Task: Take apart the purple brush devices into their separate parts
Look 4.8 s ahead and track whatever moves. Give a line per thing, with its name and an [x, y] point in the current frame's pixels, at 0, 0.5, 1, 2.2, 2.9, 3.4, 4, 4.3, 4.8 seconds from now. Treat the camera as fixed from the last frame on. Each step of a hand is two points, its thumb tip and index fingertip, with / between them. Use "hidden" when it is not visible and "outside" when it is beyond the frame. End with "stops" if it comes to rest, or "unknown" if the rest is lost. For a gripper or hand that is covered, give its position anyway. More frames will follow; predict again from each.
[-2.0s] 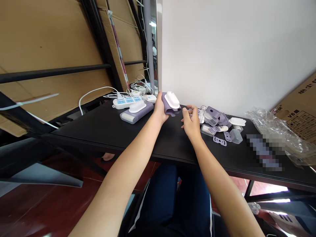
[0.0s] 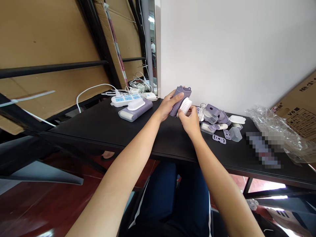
purple brush housing: [180, 100] [170, 105] [176, 116] stops
white oval brush head: [185, 107] [193, 102] [200, 100] [171, 97] [172, 105] stops
purple base insert: [212, 111] [212, 111] [212, 111] [212, 111] [211, 109] [205, 103] [166, 96] [164, 101] [164, 101]
left hand: [183, 92]/[182, 88] [167, 88]/[169, 96] [171, 101]/[169, 101] [164, 96]/[164, 94] [164, 101]/[166, 102] [188, 104]/[189, 95] [166, 101]/[163, 93] [163, 104]/[161, 98] [159, 103]/[163, 100]
right hand: [178, 109]/[185, 108] [186, 106]/[191, 103] [197, 102]/[194, 101] [197, 106]/[199, 102] [217, 110]/[219, 105] [207, 106]/[210, 102] [213, 107]/[215, 103] [208, 111]/[207, 108] [205, 112]/[203, 109]

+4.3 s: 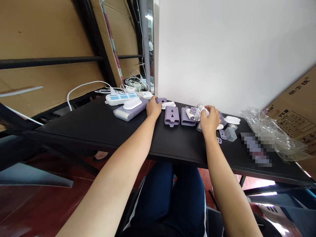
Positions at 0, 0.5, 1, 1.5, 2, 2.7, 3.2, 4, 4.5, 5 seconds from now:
purple housing with white brush: [131, 108] [131, 108] [131, 108] [136, 105] [157, 92] [186, 100] [185, 105] [181, 102] stops
clear plastic cap: [121, 115] [121, 115] [121, 115] hidden hidden [199, 110] [200, 112] [195, 112] stops
left hand: [160, 103]/[158, 98] [156, 102]/[160, 100] [157, 101]/[160, 96] [141, 111]/[130, 98] [165, 100]/[144, 75] [170, 88]/[178, 94] [176, 91]/[173, 94] [172, 85]/[171, 90] stops
right hand: [205, 111]/[204, 108] [202, 112]/[200, 110] [205, 111]/[203, 108] [203, 111]/[200, 108] [198, 110]/[198, 105] [200, 107]/[198, 105] [202, 107]/[201, 106] [197, 105]/[198, 107] stops

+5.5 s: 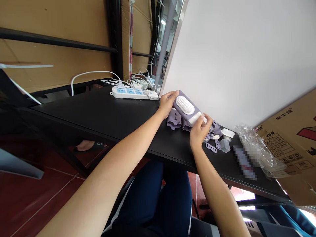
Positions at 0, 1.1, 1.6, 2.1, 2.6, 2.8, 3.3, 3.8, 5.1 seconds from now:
purple housing with white brush: [186, 107] [166, 90] [180, 104] [180, 105] [182, 105] [183, 106] [182, 105] [178, 103] [175, 98]
clear plastic cap: [197, 118] hidden [182, 135] [182, 135] [182, 135] [182, 135] [182, 135] [182, 135] hidden
white lint roller: hidden [180, 89] [188, 116] [186, 119] [188, 118] [190, 118] [189, 118] [189, 117] [184, 136]
left hand: [179, 90]/[178, 93] [152, 81]/[155, 86] [174, 87]/[172, 91] [176, 87]/[174, 90] [177, 92]/[175, 94] [178, 93]/[175, 95] [176, 90]/[175, 95] [172, 89]/[172, 93] [163, 88]/[165, 90]
right hand: [204, 115]/[203, 115] [176, 130]/[173, 129] [184, 122]/[193, 107] [183, 123]/[187, 109] [184, 123]/[191, 108] [186, 122]/[192, 107] [183, 124]/[188, 108] [184, 122]/[189, 110] [188, 128]/[191, 123]

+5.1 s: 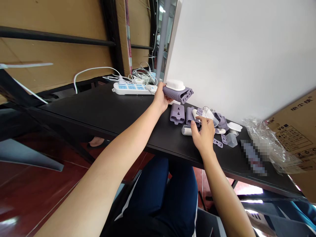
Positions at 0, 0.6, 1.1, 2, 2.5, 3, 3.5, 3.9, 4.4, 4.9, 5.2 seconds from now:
purple housing with white brush: [177, 92] [178, 97] [180, 97] [184, 93] [184, 90] [185, 90] [186, 91] [186, 91] [187, 91] [188, 91] [189, 92]
left hand: [165, 81]/[167, 84] [170, 86]/[172, 88] [172, 88]/[174, 89] [172, 85]/[175, 86] [173, 85]/[175, 85] [173, 85]/[175, 85] [175, 86]/[175, 81] [176, 86]/[176, 83] [176, 86]/[176, 81] [177, 86]/[177, 80] [179, 87]/[178, 80]
right hand: [192, 122]/[195, 117] [186, 111]/[190, 97] [186, 110]/[191, 98] [190, 109]/[195, 96] [189, 110]/[195, 96] [190, 110]/[197, 97] [191, 109]/[198, 96] [192, 110]/[200, 96] [190, 110]/[200, 96] [190, 110]/[200, 97] [190, 110]/[195, 99]

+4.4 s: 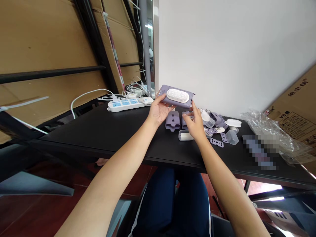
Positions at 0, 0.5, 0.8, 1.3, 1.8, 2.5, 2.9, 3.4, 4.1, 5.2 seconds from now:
purple housing with white brush: [177, 97] [178, 97] [179, 98] [180, 98] [181, 101] [181, 105] [191, 109] [178, 107] [173, 107] [172, 106]
purple base insert: hidden hidden hidden hidden hidden hidden hidden [194, 107] [190, 112] [189, 112]
left hand: [166, 94]/[165, 89] [166, 94]/[166, 88] [168, 95]/[167, 88] [168, 94]/[167, 88] [169, 91]/[171, 91] [176, 95]/[183, 101] [174, 94]/[183, 100] [168, 90]/[171, 92] [167, 90]/[167, 94] [162, 86]/[166, 93]
right hand: [184, 115]/[191, 99] [183, 114]/[192, 99] [183, 114]/[187, 102] [184, 112]/[194, 99] [186, 108]/[200, 99] [198, 103]/[193, 105] [207, 104]/[206, 109] [189, 108]/[193, 113] [184, 112]/[187, 115] [185, 112]/[186, 113]

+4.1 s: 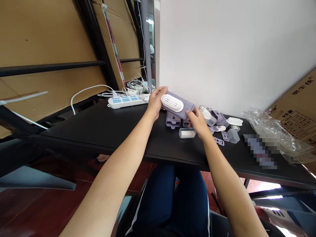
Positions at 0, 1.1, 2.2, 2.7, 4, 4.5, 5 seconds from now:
purple housing with white brush: [174, 105] [172, 103] [180, 100] [179, 101] [165, 92] hidden hidden
purple base insert: [191, 110] [190, 110] [194, 108] [194, 108] [199, 105] [208, 105] [206, 104]
metal coil spring: hidden hidden hidden hidden [186, 101] [193, 97] [189, 100]
small purple slotted plate: hidden hidden hidden hidden hidden [181, 92] [176, 97]
left hand: [168, 86]/[168, 90] [163, 83]/[167, 90] [168, 87]/[173, 93] [169, 87]/[173, 93] [150, 85]/[155, 89] unknown
right hand: [185, 109]/[188, 112] [186, 110]/[187, 111] [192, 107]/[193, 111] [191, 107]/[192, 110] [199, 104]/[199, 108] [210, 101]/[207, 107] [208, 102]/[204, 107]

